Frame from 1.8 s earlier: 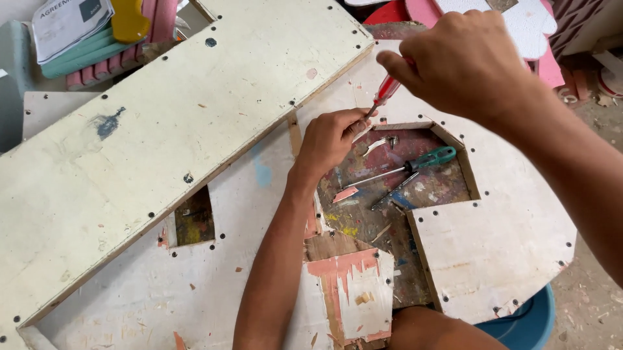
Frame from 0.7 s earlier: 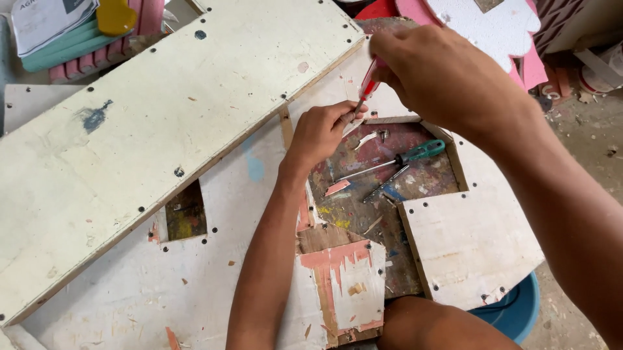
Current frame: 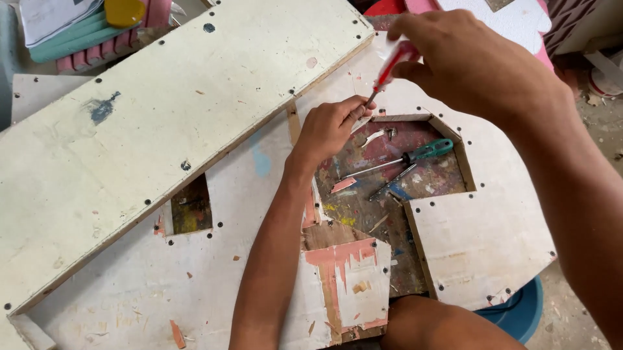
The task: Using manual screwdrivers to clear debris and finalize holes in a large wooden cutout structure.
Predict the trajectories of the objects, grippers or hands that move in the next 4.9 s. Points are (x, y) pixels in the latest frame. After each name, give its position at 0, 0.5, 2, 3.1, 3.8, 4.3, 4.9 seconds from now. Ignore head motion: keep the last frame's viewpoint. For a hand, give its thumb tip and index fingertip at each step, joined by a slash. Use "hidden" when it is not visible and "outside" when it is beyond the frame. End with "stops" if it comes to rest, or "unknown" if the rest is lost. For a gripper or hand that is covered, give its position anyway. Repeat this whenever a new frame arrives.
red-handled screwdriver: (386, 75) (380, 73) (368, 73) (385, 87) (380, 84) (377, 86) (386, 84)
right hand: (406, 68)/(388, 33) (391, 57)/(408, 52) (388, 57)/(386, 50) (369, 59)/(433, 76) (370, 61)/(419, 71) (381, 52)/(418, 84) (381, 61)/(412, 56)

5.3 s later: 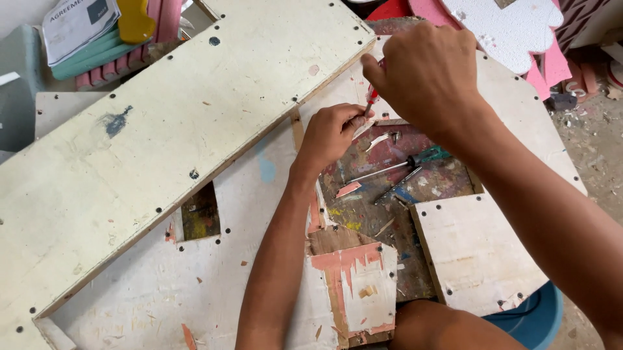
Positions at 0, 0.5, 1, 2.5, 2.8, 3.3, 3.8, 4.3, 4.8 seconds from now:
red-handled screwdriver: (374, 92) (383, 88) (375, 93) (369, 102) (379, 88) (370, 105) (370, 112) hidden hidden
right hand: (365, 54)/(408, 84) (371, 69)/(412, 66) (357, 71)/(397, 76) (365, 90)/(368, 69) (384, 81)/(390, 69) (376, 96)/(368, 64) (397, 86)/(404, 105) (392, 81)/(390, 85) (382, 93)/(391, 97)

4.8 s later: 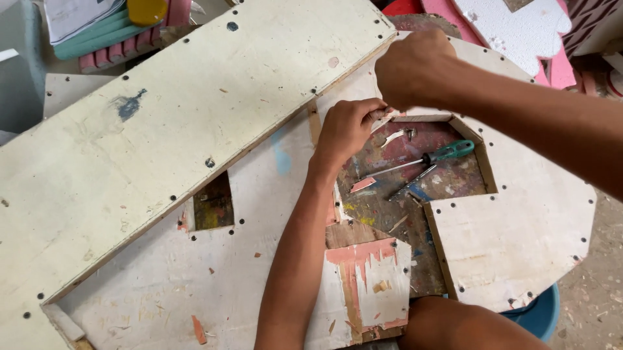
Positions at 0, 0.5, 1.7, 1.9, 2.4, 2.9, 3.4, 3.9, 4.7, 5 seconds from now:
red-handled screwdriver: hidden hidden (399, 91) (405, 80) (395, 93) (403, 74) (391, 92) (392, 81) (397, 90) (405, 78)
left hand: (381, 113)/(388, 111) (378, 113)/(386, 113) (377, 115)/(388, 111) (376, 107)/(388, 109) (378, 105)/(386, 114) (369, 117)/(387, 98) (377, 106)/(383, 112) (370, 111)/(381, 119) (372, 110)/(384, 115) (369, 116)/(381, 112)
right hand: (404, 88)/(412, 92) (421, 83)/(412, 76) (377, 80)/(388, 81) (396, 49)/(390, 83) (423, 26)/(421, 58) (402, 59)/(385, 87) (412, 25)/(413, 61) (407, 17)/(401, 76) (422, 19)/(425, 59) (414, 63)/(410, 89)

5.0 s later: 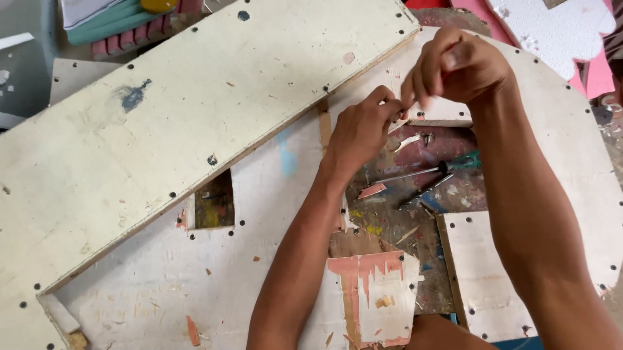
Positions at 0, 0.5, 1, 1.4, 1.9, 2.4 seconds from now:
red-handled screwdriver: (428, 83) (408, 101) (409, 100) hidden hidden hidden
left hand: (385, 119)/(399, 116) (387, 113)/(397, 121) (396, 110)/(401, 113) (365, 173)/(357, 175) outside (21, 305)/(25, 294)
right hand: (440, 66)/(433, 95) (424, 45)/(446, 68) (434, 24)/(435, 69) outside outside (584, 336)/(582, 314)

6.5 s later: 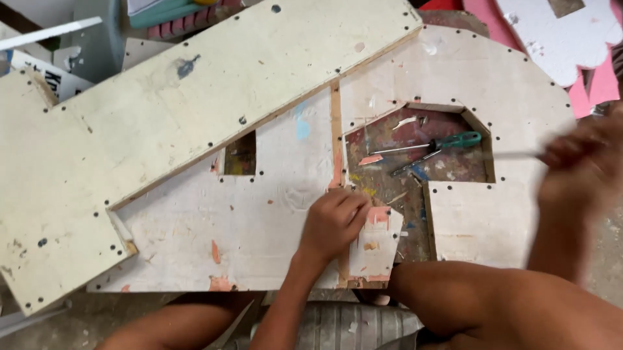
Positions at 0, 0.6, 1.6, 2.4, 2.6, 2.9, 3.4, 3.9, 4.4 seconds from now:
red-handled screwdriver: (545, 156) (433, 163) (452, 95) (447, 95) (449, 95) (446, 94) (444, 67) (449, 52) (430, 83)
left hand: (361, 208)/(363, 203) (387, 193)/(373, 199) (380, 200)/(368, 207) (383, 198)/(369, 207) (385, 199)/(373, 205) (403, 135)/(410, 121) (420, 99)/(426, 102) (417, 96)/(429, 97) (423, 102)/(424, 97)
right hand: (581, 98)/(565, 116) (453, 132)/(439, 141) (494, 46)/(480, 74) (481, 52)/(469, 82) (480, 50)/(467, 79) (478, 51)/(463, 83) (459, 28)/(437, 63) (450, 19)/(460, 61) (451, 27)/(449, 62)

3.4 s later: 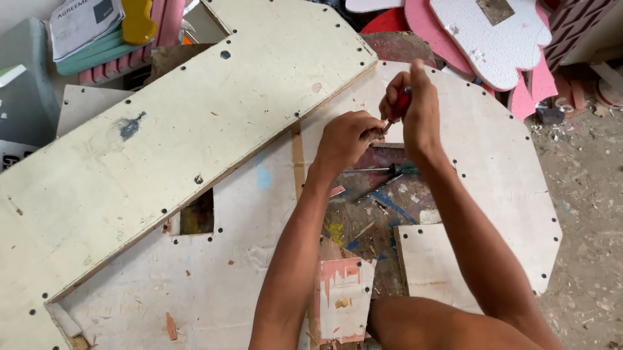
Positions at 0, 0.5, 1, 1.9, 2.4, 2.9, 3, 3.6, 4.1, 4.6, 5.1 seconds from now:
red-handled screwdriver: (398, 108) (401, 95) (386, 126) (384, 117) (394, 114) (404, 115) (405, 115) (410, 118) (413, 119) (412, 118) (394, 120)
left hand: (379, 131)/(386, 133) (377, 129)/(388, 129) (383, 134)/(384, 129) (369, 147)/(372, 155) (372, 147)/(377, 150) (374, 148)/(372, 154) (372, 149)/(372, 153) (382, 149)/(377, 156) (377, 150)/(374, 155) (375, 152)/(376, 163) (395, 153)/(386, 165)
right hand: (407, 69)/(391, 104) (397, 64)/(412, 101) (399, 70)/(402, 104) (378, 58)/(389, 92) (409, 54)/(400, 85) (423, 64)/(417, 86) (428, 70)/(424, 89) (436, 77)/(432, 94) (446, 76)/(441, 94) (442, 78)/(436, 95) (405, 76)/(402, 103)

